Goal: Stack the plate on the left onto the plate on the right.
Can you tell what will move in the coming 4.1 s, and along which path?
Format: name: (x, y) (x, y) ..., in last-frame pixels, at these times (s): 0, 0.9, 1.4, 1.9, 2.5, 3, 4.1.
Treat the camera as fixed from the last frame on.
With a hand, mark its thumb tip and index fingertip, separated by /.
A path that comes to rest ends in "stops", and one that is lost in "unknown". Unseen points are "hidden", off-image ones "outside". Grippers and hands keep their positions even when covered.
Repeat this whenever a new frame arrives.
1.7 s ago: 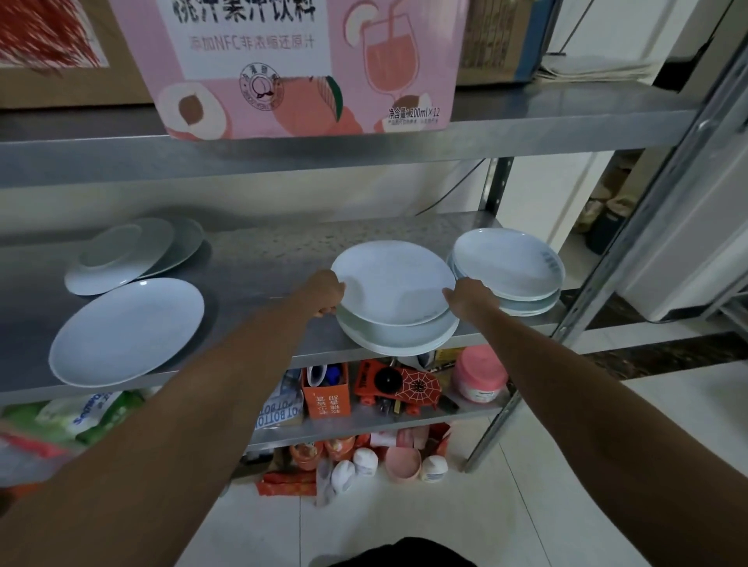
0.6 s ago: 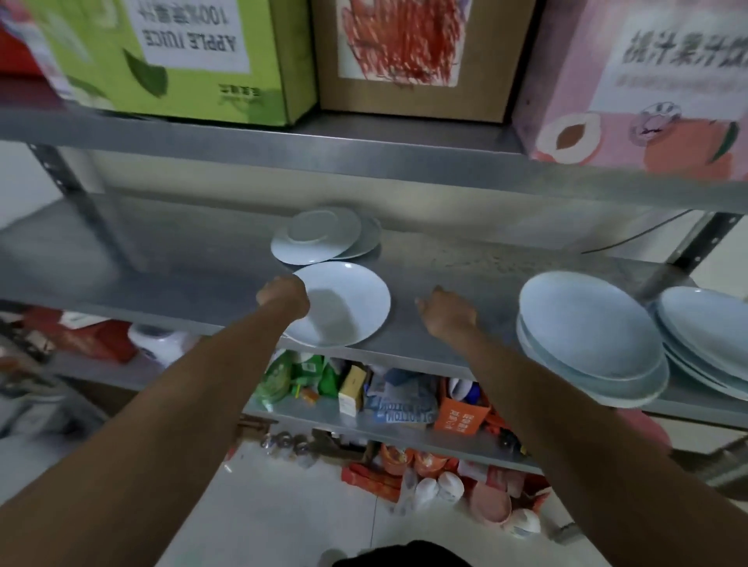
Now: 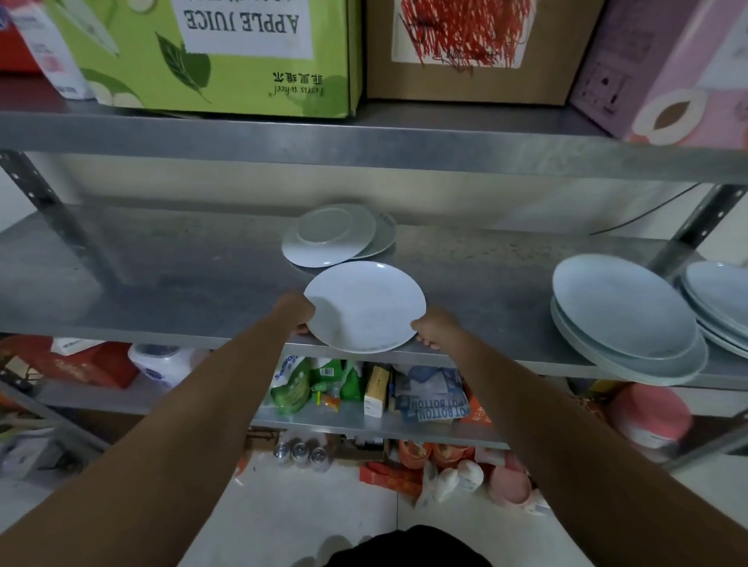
large white plate: (365, 306) (609, 290) (620, 292) (620, 304) stops
large white plate: (330, 234) (330, 234) (330, 234) (330, 234) (330, 234) (328, 231) (449, 222)
left hand: (308, 312)/(309, 310) (538, 268)/(519, 263) (571, 273)/(539, 276) (522, 270)/(492, 265) (312, 274)/(310, 229) (319, 267)/(318, 228) (406, 188)/(399, 180)
right hand: (415, 325)/(415, 336) (679, 309)/(680, 321) (696, 311)/(692, 320) (644, 277)/(655, 270) (389, 270)/(389, 238) (353, 265)/(346, 233) (508, 220)/(510, 230)

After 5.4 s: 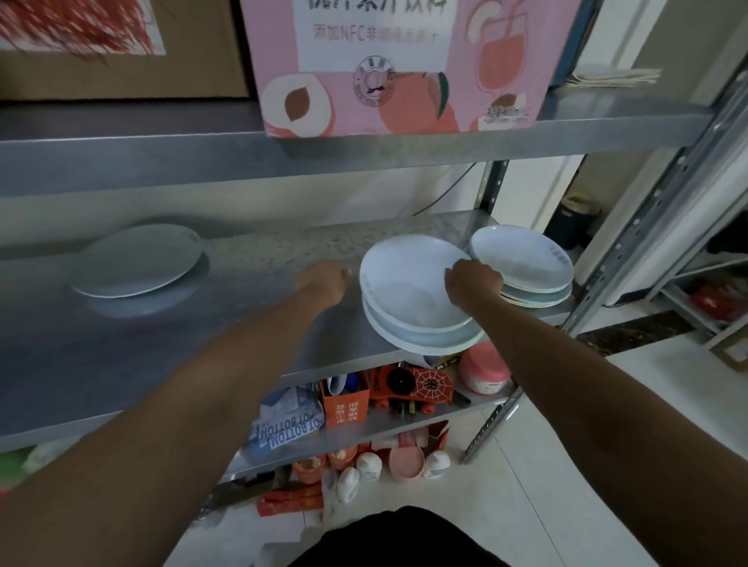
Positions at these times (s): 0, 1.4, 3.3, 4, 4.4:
large white plate: (417, 282) (360, 274) hidden hidden hidden
large white plate: (138, 260) (126, 256) (419, 282) (420, 281) (425, 294)
large white base plate: (422, 341) (422, 341) (422, 341) (396, 327) (391, 331)
left hand: (346, 267)/(333, 276) (92, 288)/(84, 279) (391, 217)/(388, 253) (392, 217)/(401, 248) (398, 229)/(406, 259)
right hand: (458, 273)/(462, 281) (175, 276)/(165, 278) unknown

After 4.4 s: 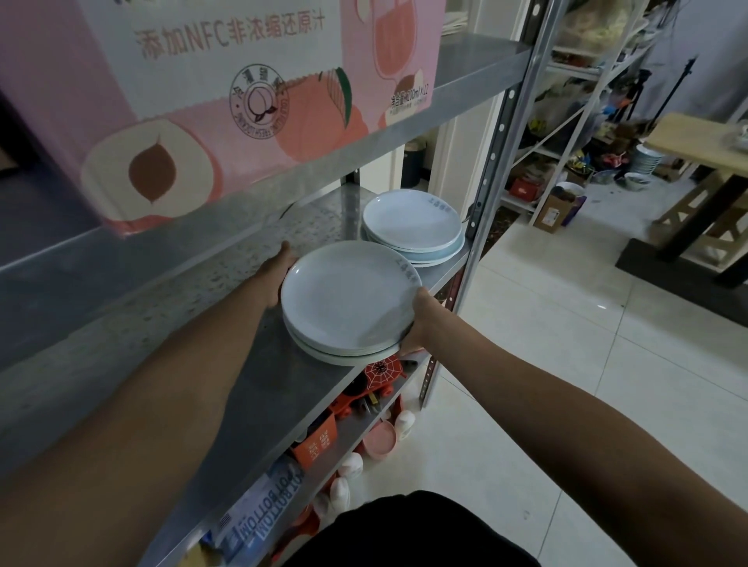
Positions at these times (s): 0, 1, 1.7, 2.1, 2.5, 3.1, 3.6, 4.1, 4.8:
large white plate: (351, 296) (352, 295) (348, 295) (351, 296) (350, 296) (347, 295) (339, 289) (335, 288) (331, 287)
large white base plate: (347, 357) (353, 357) (351, 359) (353, 359) (350, 359) (343, 358) (334, 352) stops
left hand: (289, 240)/(310, 267) (288, 256)/(309, 277) (282, 266)/(300, 282) (280, 268)/(299, 280) (281, 277)/(306, 286) (296, 246)/(305, 269) (290, 242)/(297, 265) (261, 255)/(281, 270) (262, 283)/(278, 285)
right hand: (399, 288)/(395, 318) (420, 258)/(398, 286) (393, 258)/(384, 293) (416, 265)/(401, 292) (414, 266)/(398, 287) (404, 283)/(397, 310) (398, 273)/(375, 312) (406, 261)/(381, 294) (396, 256)/(377, 280)

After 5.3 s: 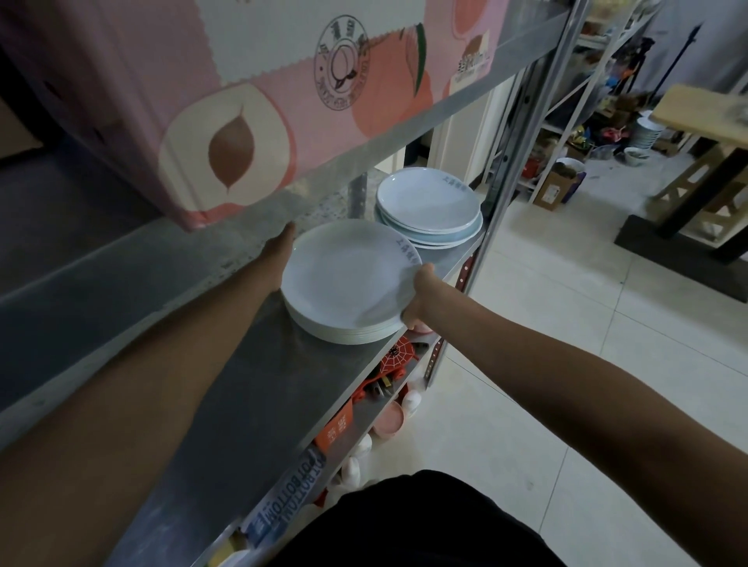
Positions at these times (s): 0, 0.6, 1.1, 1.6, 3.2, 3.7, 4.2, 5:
large white base plate: (347, 337) (342, 336) (359, 349) stops
right hand: (420, 264)/(409, 300) (423, 260)/(387, 288) unknown

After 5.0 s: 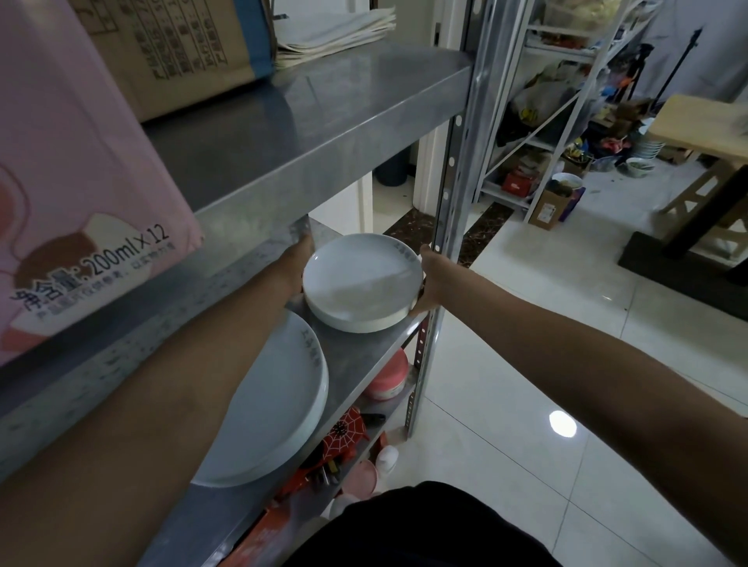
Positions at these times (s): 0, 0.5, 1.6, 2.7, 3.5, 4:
large white plate: (263, 395) (263, 395) (263, 395) (263, 395) (263, 395) (237, 382)
large white base plate: (270, 466) (270, 466) (270, 466) (270, 466) (270, 466) (267, 449)
left hand: (311, 220)/(333, 254) (308, 229)/(323, 260) (321, 226)/(330, 264) (323, 225)/(326, 253) (271, 244)/(262, 271) (150, 328)/(179, 350)
right hand: (421, 249)/(412, 280) (404, 268)/(410, 296) (410, 278)/(409, 300) (400, 272)/(411, 300) (390, 286)/(395, 317) unknown

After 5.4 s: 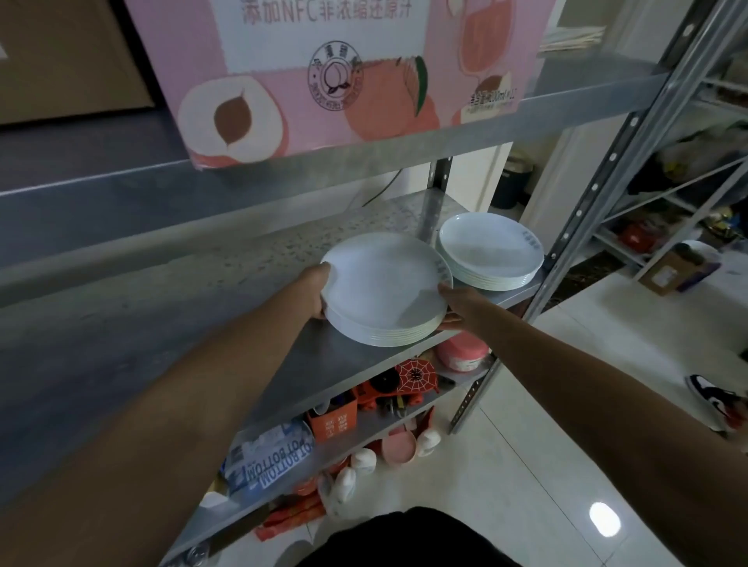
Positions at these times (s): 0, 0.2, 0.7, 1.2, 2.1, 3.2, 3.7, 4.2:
large white plate: (386, 281) (385, 281) (393, 281) (399, 284) (83, 402) (24, 440) (42, 434) (68, 417)
large white base plate: (385, 338) (384, 338) (392, 338) (403, 339) (160, 440) (120, 474) (124, 472) (130, 466)
left hand: (332, 265)/(339, 277) (332, 274)/(342, 284) (338, 280)/(334, 297) (338, 285)/(332, 301) (51, 385)/(65, 399) (4, 432)/(30, 437) outside/(20, 416) outside/(22, 409)
right hand: (436, 287)/(437, 302) (436, 282)/(438, 297) (446, 267)/(437, 294) (445, 264)/(439, 285) (233, 319)/(230, 347) (205, 344)/(207, 365) (201, 322)/(211, 340) (207, 325)/(212, 349)

